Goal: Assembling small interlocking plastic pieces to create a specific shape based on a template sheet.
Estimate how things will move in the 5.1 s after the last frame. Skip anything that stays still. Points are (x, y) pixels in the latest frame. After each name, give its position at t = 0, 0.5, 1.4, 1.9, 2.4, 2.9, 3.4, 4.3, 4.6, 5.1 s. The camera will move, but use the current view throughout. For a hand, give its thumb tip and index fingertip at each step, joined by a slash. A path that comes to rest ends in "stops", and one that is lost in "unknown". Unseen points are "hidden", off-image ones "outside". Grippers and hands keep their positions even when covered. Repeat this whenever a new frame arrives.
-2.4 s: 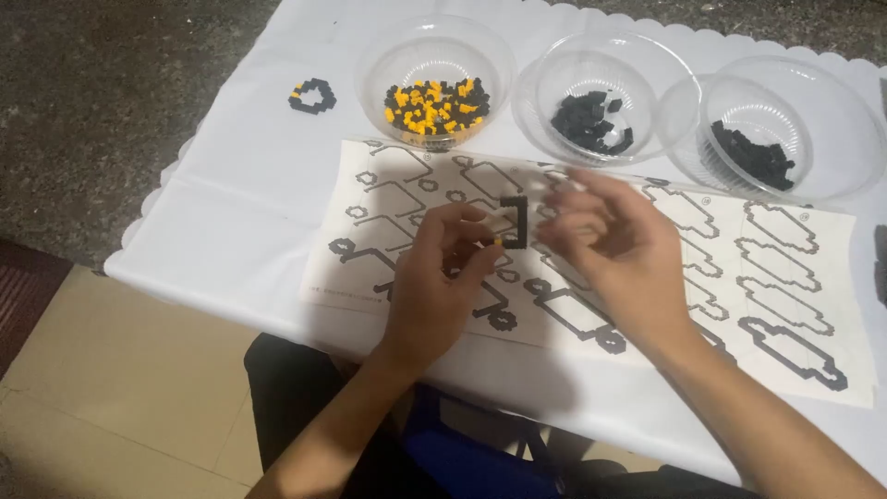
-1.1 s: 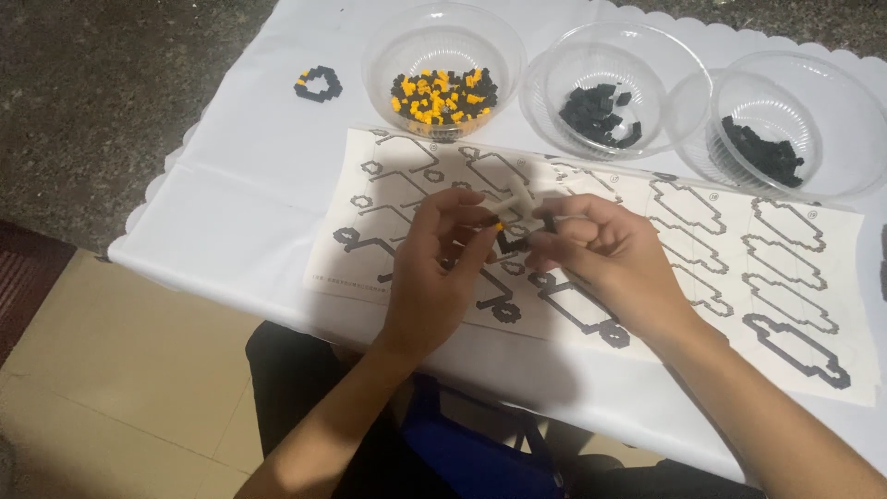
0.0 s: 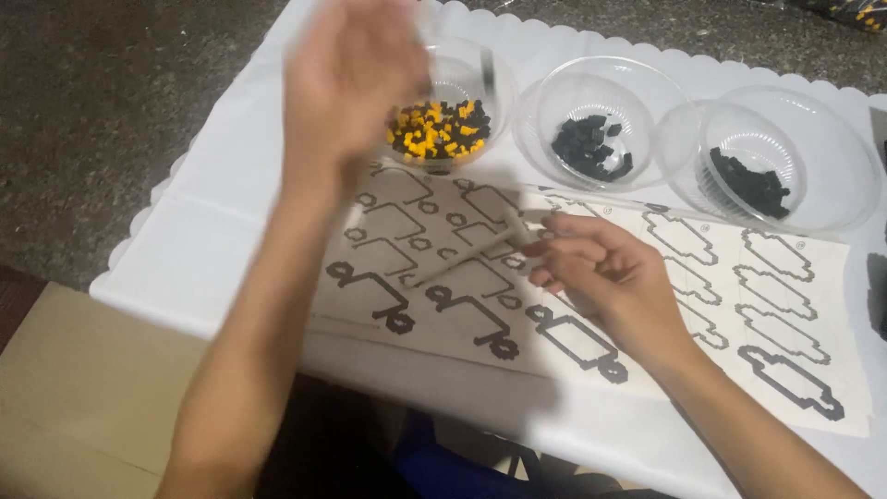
black C-shaped block assembly with a yellow piece: (482, 75) (477, 75) (449, 74) (432, 74) (546, 213) (550, 234) (544, 236) stops
small black block: hidden hidden hidden (713, 181) (606, 204) (593, 211) (588, 214) stops
left hand: (431, 67)/(404, 23) (456, 59)/(455, 42) (346, 18)/(342, 11) (408, 32)/(419, 21) (556, 173)/(570, 149) (572, 208)/(570, 186) (569, 205)/(565, 186) stops
right hand: (549, 267)/(540, 224) (573, 230)/(571, 219) (809, 168)/(825, 149) (726, 191)/(720, 171) (616, 219)/(613, 186) (605, 222)/(603, 194) (599, 230)/(599, 197) (598, 227)/(598, 199) stops

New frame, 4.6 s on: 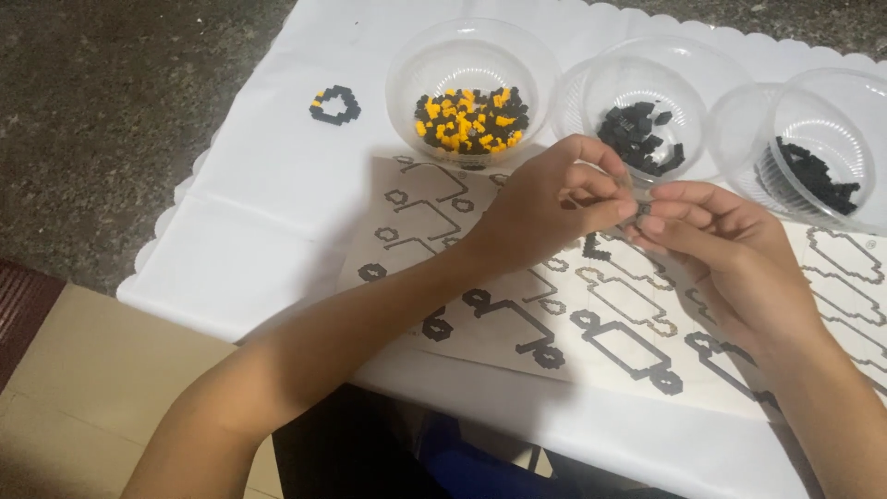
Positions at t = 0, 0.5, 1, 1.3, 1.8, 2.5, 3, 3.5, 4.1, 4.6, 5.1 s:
right hand: (652, 224)/(651, 197) (648, 228)/(648, 198) (647, 229)/(650, 198) (646, 229)/(650, 197) (647, 231)/(651, 199) (649, 234)/(654, 199) (642, 238)/(652, 201) (650, 229)/(659, 187) (647, 232)/(660, 180) stops

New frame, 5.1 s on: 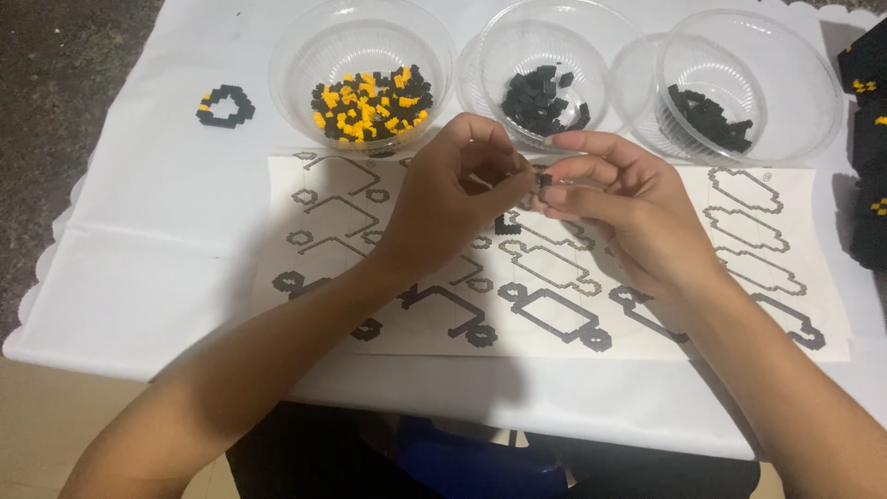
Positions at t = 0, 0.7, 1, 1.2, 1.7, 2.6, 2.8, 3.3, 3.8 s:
black C-shaped block assembly with a yellow piece: (506, 218) (504, 221) (503, 219) (501, 220) (507, 211) (492, 228) (491, 228) (496, 229) (525, 248)
left hand: (529, 178)/(508, 157) (528, 177)/(509, 161) (530, 181)/(511, 164) (529, 182)/(511, 165) (539, 193)/(513, 175) (533, 189)/(520, 178) (533, 189)/(524, 177) (531, 189)/(525, 176) (447, 239)/(448, 247)
right hand: (553, 199)/(552, 145) (551, 197)/(550, 146) (547, 200)/(549, 147) (545, 200)/(548, 148) (539, 205)/(541, 153) (535, 210)/(541, 169) (534, 211)/(546, 173) (543, 206)/(549, 165) (537, 220)/(524, 189)

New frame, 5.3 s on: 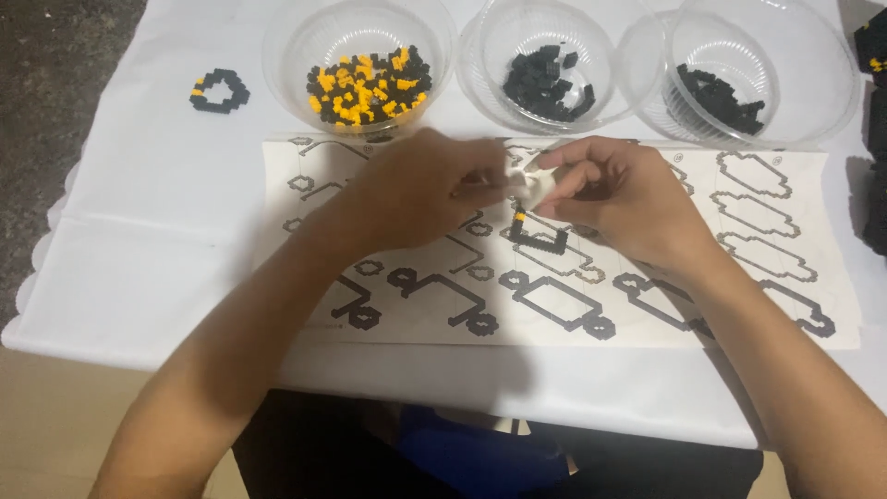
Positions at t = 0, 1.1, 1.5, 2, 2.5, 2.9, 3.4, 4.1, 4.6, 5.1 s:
black C-shaped block assembly with a yellow piece: (535, 233) (525, 227) (529, 215) (531, 217) (536, 216) (539, 219) (533, 218) (531, 214) (529, 205) (534, 175)
small white plastic hammer: (521, 186) (527, 123) (525, 113) (518, 157) (530, 175) (556, 181) (507, 178) (507, 151) (539, 163) (539, 163)
left hand: (505, 184)/(476, 195) (500, 138)/(488, 144) (502, 131)/(486, 135) (503, 161)/(485, 169) (509, 179)/(487, 189) (530, 180)/(507, 189) (498, 177)/(482, 182) (484, 164)/(479, 150) (515, 146)/(507, 149) (534, 160)/(533, 148)
right hand: (545, 204)/(537, 173) (513, 258)/(511, 183) (519, 247)/(521, 173) (514, 242)/(528, 184) (538, 249)/(524, 162) (568, 246)/(552, 184) (558, 240)/(543, 193) (556, 237)/(538, 160) (556, 230)/(555, 182) (554, 202)/(562, 155)

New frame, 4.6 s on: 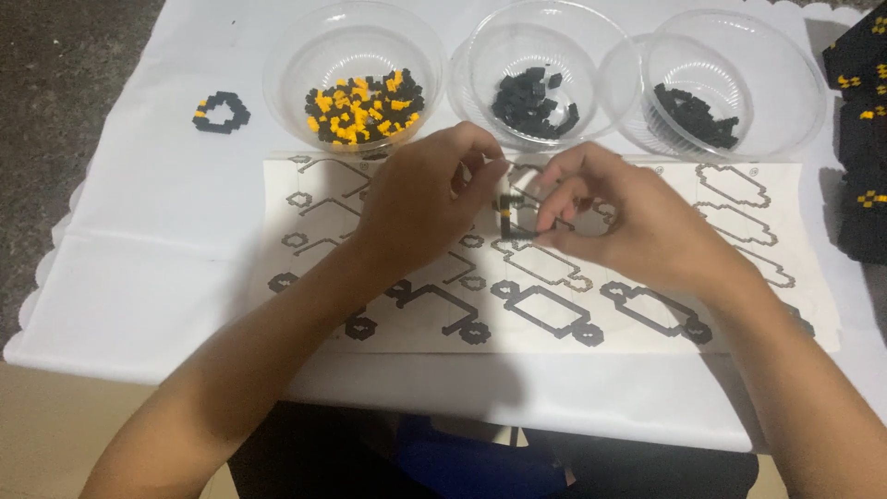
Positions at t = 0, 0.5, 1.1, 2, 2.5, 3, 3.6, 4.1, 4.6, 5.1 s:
black C-shaped block assembly with a yellow piece: (517, 219) (520, 190) (521, 201) (509, 147) (511, 151) (512, 153) (513, 153) (515, 154) (517, 158) (521, 181)
small black block: hidden hidden hidden hidden hidden hidden (751, 56) (771, 64) (797, 65) (747, 73)
left hand: (502, 163)/(495, 166) (520, 177)/(519, 165) (519, 175)/(528, 161) (495, 127)/(500, 104) (498, 133)/(504, 113) (498, 132)/(505, 112) (501, 134)/(509, 116) (502, 133)/(510, 117) (503, 138)/(511, 120) (512, 150)/(522, 136)
right hand: (543, 242)/(541, 197) (540, 216)/(545, 172) (821, 27)/(849, 18) (775, 77)/(778, 70) (732, 112)/(728, 99) (744, 118)/(742, 85) (766, 49)/(790, 15) (793, 51)/(794, 31) (829, 64)/(803, 22) (753, 64)/(769, 43)

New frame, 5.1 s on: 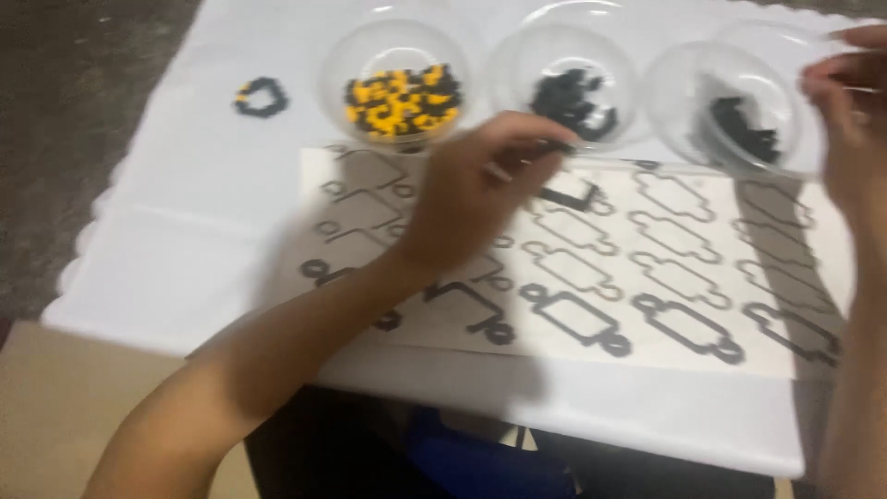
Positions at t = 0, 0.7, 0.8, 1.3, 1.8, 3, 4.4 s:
black C-shaped block assembly with a yellow piece: (563, 186) (546, 203) (544, 203) (540, 200) (548, 195) (553, 207) (560, 207)
small black block: (803, 89) (730, 96) (703, 108) (632, 141) (642, 138) (614, 150) (583, 176)
left hand: (556, 154)/(568, 140) (558, 180)/(561, 171) (557, 179)/(564, 167) (554, 176)/(554, 159) (551, 175)/(556, 156) (556, 184)/(558, 162) (569, 184)/(560, 156)
right hand: (807, 80)/(828, 59) (705, 109)/(738, 81) (686, 119)/(707, 99) (646, 156)/(635, 125) (651, 153)/(638, 120) (623, 159)/(609, 140) (597, 194)/(585, 167)

